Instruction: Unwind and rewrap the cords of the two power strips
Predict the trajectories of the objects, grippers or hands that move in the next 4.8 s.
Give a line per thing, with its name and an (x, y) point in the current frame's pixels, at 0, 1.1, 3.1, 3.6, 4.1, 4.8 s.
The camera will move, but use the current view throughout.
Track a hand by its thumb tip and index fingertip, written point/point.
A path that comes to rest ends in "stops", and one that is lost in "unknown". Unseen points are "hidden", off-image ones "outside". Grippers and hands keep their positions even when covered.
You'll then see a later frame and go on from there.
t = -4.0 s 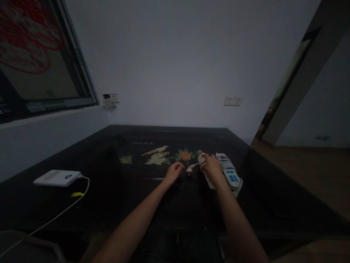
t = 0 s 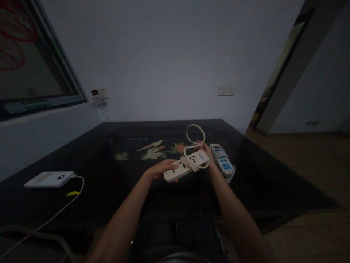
white power strip with cream cord: (186, 165) (184, 165) (154, 141) (183, 165) (171, 158) (167, 157)
left hand: (179, 167)/(184, 164) (175, 168)/(181, 166) (153, 143)/(155, 142) (174, 167)/(180, 164) (168, 157)/(170, 159) unknown

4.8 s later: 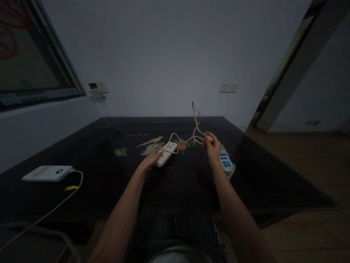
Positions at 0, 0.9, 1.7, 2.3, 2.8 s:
white power strip with cream cord: (166, 153) (174, 148) (172, 160) (170, 162) (169, 174)
right hand: (206, 138)/(206, 134) (191, 147)/(196, 142) (196, 153)/(198, 147) (195, 155)/(194, 150) (197, 145)/(198, 139)

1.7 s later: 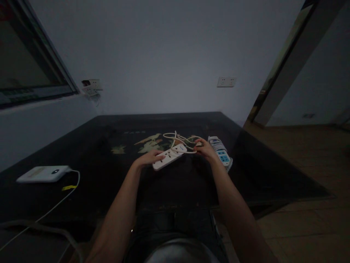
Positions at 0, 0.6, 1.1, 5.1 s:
white power strip with cream cord: (170, 156) (169, 159) (167, 171) (157, 166)
left hand: (165, 158)/(167, 156) (167, 161)/(166, 157) (170, 174)/(166, 169) (157, 165)/(156, 156)
right hand: (194, 148)/(196, 142) (193, 151)/(192, 146) (195, 140)/(195, 135) unknown

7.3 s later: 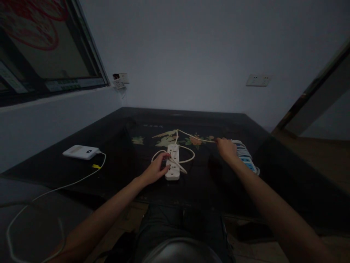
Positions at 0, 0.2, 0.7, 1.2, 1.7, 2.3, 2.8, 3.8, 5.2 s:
left hand: (169, 166)/(172, 156) (168, 167)/(175, 155) (168, 164)/(172, 154) (167, 163)/(171, 154) (167, 163)/(171, 154) (167, 163)/(171, 155) (167, 163)/(171, 156) (171, 169)/(175, 157) (163, 156)/(161, 152)
right hand: (217, 142)/(215, 141) (215, 144)/(213, 144) (210, 160)/(203, 155) (195, 157)/(195, 155) (196, 173)/(193, 160) (186, 163)/(189, 159) (193, 154)/(186, 154) (172, 142)/(173, 145) (173, 156)/(173, 154)

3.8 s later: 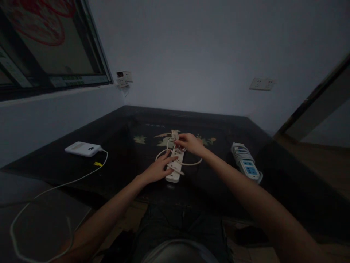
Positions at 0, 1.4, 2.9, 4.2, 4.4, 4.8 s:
left hand: (173, 169)/(178, 157) (166, 155)/(163, 151) (160, 169)/(164, 146) (132, 173)/(136, 166) (133, 177)/(137, 167) (149, 200)/(162, 189)
right hand: (175, 142)/(177, 145) (176, 156)/(175, 154) (167, 155)/(165, 154) (164, 164)/(162, 158) (163, 163)/(163, 157) (170, 156)/(163, 154)

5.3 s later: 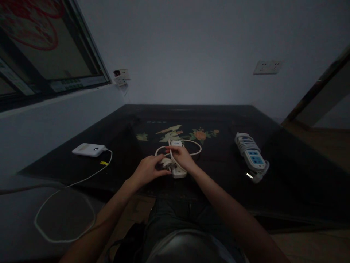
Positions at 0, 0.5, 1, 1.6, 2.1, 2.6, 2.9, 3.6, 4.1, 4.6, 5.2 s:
white power strip with cream cord: (178, 159) (176, 159) (176, 159) (176, 159) (176, 158) (175, 159) (176, 160) (175, 159) (175, 159) (170, 157) (163, 153)
left hand: (170, 173)/(167, 162) (172, 162)/(167, 154) (170, 162)/(170, 155) (169, 160)/(174, 157) (170, 161)/(173, 158) (169, 161)/(172, 161) (168, 160)/(172, 159) (160, 167)/(162, 160) (171, 169)/(174, 159) (170, 163)/(173, 156) (160, 157)/(165, 152)
right hand: (172, 153)/(165, 148) (168, 154)/(165, 146) (171, 150)/(163, 149) (168, 157)/(164, 152) (173, 166)/(176, 168) (174, 164)/(172, 165) (175, 162)/(174, 165) (173, 173)/(172, 164) (179, 177)/(180, 162) (170, 178)/(171, 156) (161, 173)/(162, 152)

